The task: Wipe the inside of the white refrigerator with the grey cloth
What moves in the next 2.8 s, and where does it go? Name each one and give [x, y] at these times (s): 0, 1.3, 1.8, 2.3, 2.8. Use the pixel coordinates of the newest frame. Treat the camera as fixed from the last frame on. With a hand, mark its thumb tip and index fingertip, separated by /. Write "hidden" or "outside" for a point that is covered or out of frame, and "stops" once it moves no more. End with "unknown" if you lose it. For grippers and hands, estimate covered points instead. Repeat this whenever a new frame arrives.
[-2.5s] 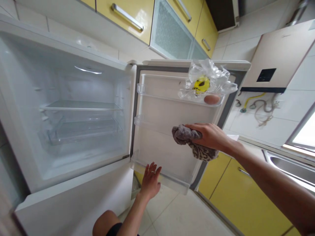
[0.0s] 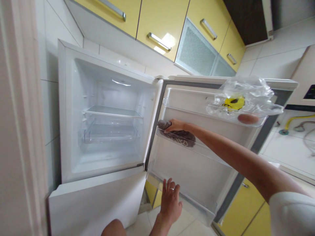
grey patterned cloth: [177, 134] [212, 136] [179, 125] [164, 122] [178, 137]
right hand: [165, 133]/[167, 130] [219, 132]/[208, 121] [175, 117]/[172, 116] [170, 122]/[163, 112] [183, 129]/[177, 115]

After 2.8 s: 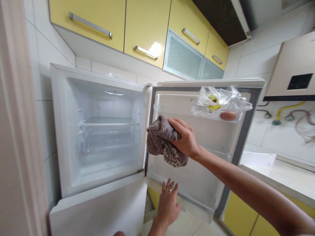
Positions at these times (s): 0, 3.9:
grey patterned cloth: [165, 141] [159, 119]
left hand: [176, 204]/[178, 184] [161, 123]/[163, 121]
right hand: [169, 132]/[162, 121] [247, 141]/[249, 133]

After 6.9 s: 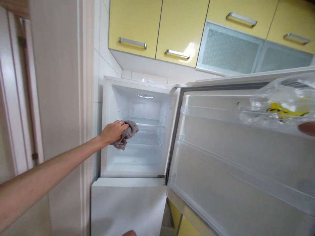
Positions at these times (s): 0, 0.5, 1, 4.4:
grey patterned cloth: [126, 133] [116, 160] hidden [123, 164]
left hand: [121, 129]/[128, 129] [113, 157]/[114, 153] unknown

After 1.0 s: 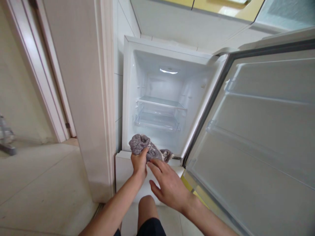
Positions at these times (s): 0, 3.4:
right hand: [153, 182]/[146, 167] [138, 137]/[137, 135]

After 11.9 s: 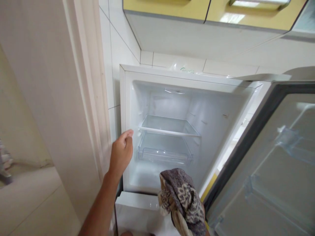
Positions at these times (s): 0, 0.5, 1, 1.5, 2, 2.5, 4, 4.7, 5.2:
grey patterned cloth: hidden hidden hidden [172, 197] [172, 180] [163, 180] [154, 139] [167, 135] [176, 145]
left hand: [133, 134]/[132, 132] [159, 170]/[157, 169] [165, 191]/[164, 182] [171, 208]/[159, 189] [161, 202]/[153, 195] [168, 191]/[159, 179] [160, 134]/[157, 134] [177, 138]/[174, 137] [180, 148]/[180, 146]

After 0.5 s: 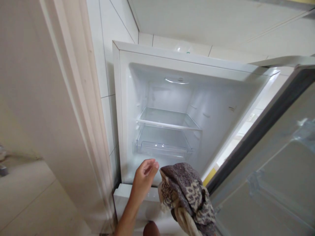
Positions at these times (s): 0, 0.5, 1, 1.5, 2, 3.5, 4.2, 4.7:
grey patterned cloth: hidden hidden [172, 191] [172, 174] [163, 174] [153, 132] [167, 128] [175, 139]
left hand: [159, 164]/[157, 163] [164, 186]/[164, 176] [171, 204]/[159, 183] [160, 197]/[152, 190] [168, 186]/[158, 173] [159, 127]/[156, 127] [176, 131]/[174, 130] [180, 141]/[179, 139]

